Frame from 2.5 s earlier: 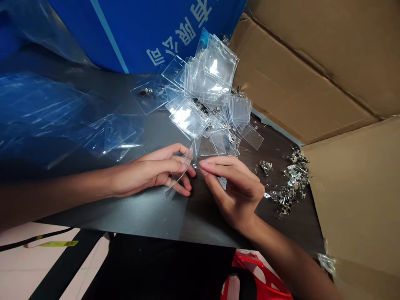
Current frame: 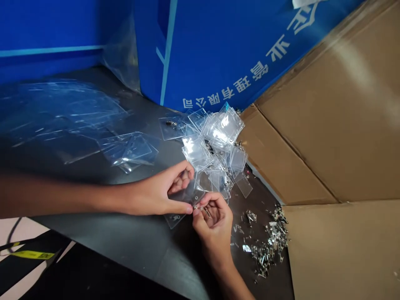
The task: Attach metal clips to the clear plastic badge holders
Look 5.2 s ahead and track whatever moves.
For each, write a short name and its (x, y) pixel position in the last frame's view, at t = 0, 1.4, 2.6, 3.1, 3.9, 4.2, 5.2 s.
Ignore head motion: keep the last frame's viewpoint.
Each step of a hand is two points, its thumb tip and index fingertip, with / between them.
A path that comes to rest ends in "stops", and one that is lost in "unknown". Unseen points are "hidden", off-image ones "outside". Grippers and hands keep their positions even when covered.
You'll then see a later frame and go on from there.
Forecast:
clear plastic badge holder: (179, 204) (187, 197) (235, 160) (243, 160) stops
metal badge clip: (200, 208) (205, 188) (238, 145) (243, 146) hidden hidden hidden
clear plastic badge holder: hidden hidden hidden hidden (145, 152) (144, 156) (183, 192)
metal badge clip: hidden hidden hidden hidden (252, 217) (257, 210) (210, 204)
left hand: (196, 208)/(189, 183) (186, 205)/(196, 204) (181, 204)/(180, 216) (176, 182)/(174, 181) unknown
right hand: (191, 211)/(201, 206) (200, 190)/(205, 191) (239, 150)/(237, 147) (250, 160)/(247, 154) (249, 219)/(254, 220) (250, 206)/(259, 216) (185, 201)/(188, 193)

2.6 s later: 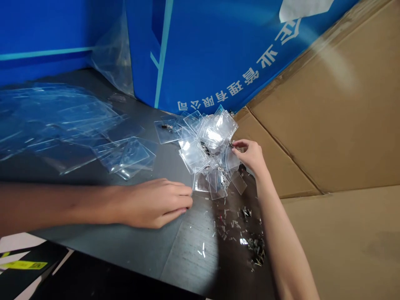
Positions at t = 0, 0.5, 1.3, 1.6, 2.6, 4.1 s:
clear plastic badge holder: (230, 160) (238, 160) stops
clear plastic badge holder: hidden hidden (141, 156) (140, 160) (182, 194) (185, 184)
metal badge clip: hidden hidden (247, 212) (252, 206) (209, 204) (205, 205)
left hand: (182, 206)/(181, 218) (175, 185)/(174, 184) unknown
right hand: (233, 150)/(231, 147) (244, 159)/(241, 153) (245, 214)/(249, 215) (246, 203)/(254, 212) (186, 203)/(188, 195) (195, 203)/(192, 191)

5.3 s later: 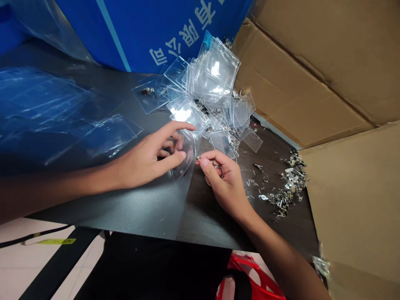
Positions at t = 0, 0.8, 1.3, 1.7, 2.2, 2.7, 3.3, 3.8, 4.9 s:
clear plastic badge holder: (182, 156) (183, 159) (180, 162) (180, 162) (180, 161) (179, 168) (181, 161) (185, 160) (234, 114)
metal badge clip: (205, 161) (199, 172) (195, 177) (194, 177) (192, 179) (190, 176) (210, 157) (201, 157) (237, 93)
left hand: (186, 155)/(195, 131) (189, 162)/(193, 143) (190, 173)/(192, 145) (190, 174)/(192, 146) (191, 180)/(192, 146) (192, 181)/(191, 147) (191, 149)/(182, 150) (186, 177)/(196, 164) (183, 171)/(188, 167)
right hand: (198, 158)/(197, 168) (189, 174)/(187, 187) (184, 185)/(181, 188) (183, 184)/(182, 187) (177, 193)/(183, 193) (184, 180)/(186, 192) (202, 160)/(200, 153) (201, 158)/(197, 155) (239, 95)/(238, 95)

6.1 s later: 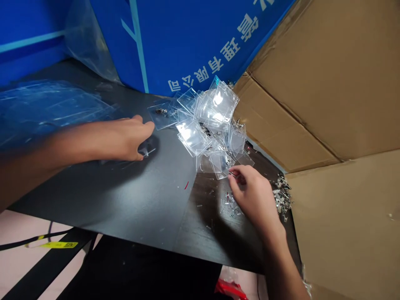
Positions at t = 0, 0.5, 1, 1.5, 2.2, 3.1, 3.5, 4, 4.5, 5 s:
clear plastic badge holder: (139, 150) (154, 157) (197, 179) (191, 182) (187, 172) (187, 180) (189, 181) (190, 180) stops
metal badge clip: (233, 174) (199, 178) (211, 184) (204, 183) (204, 186) (213, 181) (211, 184) (208, 186) (203, 188) (199, 191)
left hand: (140, 153)/(139, 142) (170, 158)/(174, 151) (196, 166)/(188, 170) (195, 183)/(189, 169) (181, 177)/(187, 158) (189, 180)/(187, 167) (191, 184)/(189, 169) (191, 185)/(189, 170) (191, 183)/(190, 167) (194, 190)/(192, 166)
right hand: (232, 177)/(229, 174) (195, 177)/(186, 178) (193, 178)/(195, 186) (194, 180)/(185, 186) (203, 178)/(199, 168) (198, 182)/(206, 179) (198, 182)/(206, 181) (196, 185)/(202, 183) (190, 189)/(190, 189) (184, 199)/(189, 190)

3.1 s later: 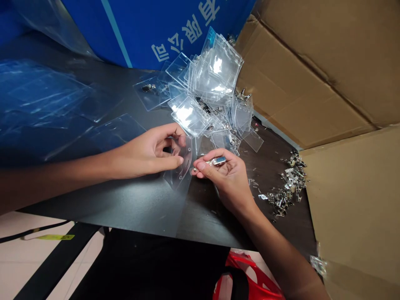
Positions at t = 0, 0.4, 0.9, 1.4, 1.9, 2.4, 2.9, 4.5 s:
clear plastic badge holder: (179, 163) (181, 164) (182, 163) (181, 164) (180, 160) (178, 160) (180, 164) (236, 110)
metal badge clip: (212, 163) (210, 166) (206, 169) (201, 171) (196, 176) (197, 175) (194, 173) (242, 89)
left hand: (184, 163)/(182, 149) (187, 168)/(183, 152) (187, 169)/(184, 152) (186, 167)/(184, 149) (190, 174)/(187, 147) (191, 167)/(180, 144) (190, 171)/(183, 147) (182, 180)/(185, 181)
right hand: (193, 165)/(204, 161) (194, 165)/(205, 164) (190, 169)/(200, 167) (184, 174)/(186, 173) (178, 186)/(185, 175) (175, 189)/(185, 173) (182, 178)/(189, 176) (245, 88)/(241, 84)

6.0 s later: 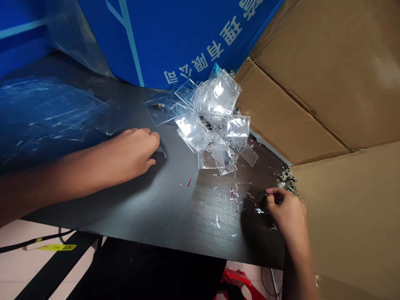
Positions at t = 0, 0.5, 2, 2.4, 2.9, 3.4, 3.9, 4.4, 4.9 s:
clear plastic badge holder: (150, 150) (164, 149) (187, 170) (183, 171) (189, 170) (190, 170) (191, 171) (192, 177) (189, 177)
metal badge clip: (267, 197) (236, 161) (213, 188) (212, 202) (207, 188) (207, 198) (206, 182) (201, 186) (200, 184)
left hand: (152, 155)/(149, 155) (165, 160)/(178, 149) (197, 171)/(202, 149) (191, 174)/(204, 154) (195, 179)/(197, 156) (194, 178)/(194, 154) (197, 181)/(192, 157) (198, 185)/(196, 161) (195, 175)/(195, 155)
right hand: (270, 196)/(264, 193) (239, 163)/(226, 155) (200, 196)/(200, 170) (209, 192)/(211, 176) (202, 184)/(204, 191) (204, 184)/(197, 190) (203, 184)/(201, 179) (193, 189)/(201, 193) (202, 189)/(195, 195)

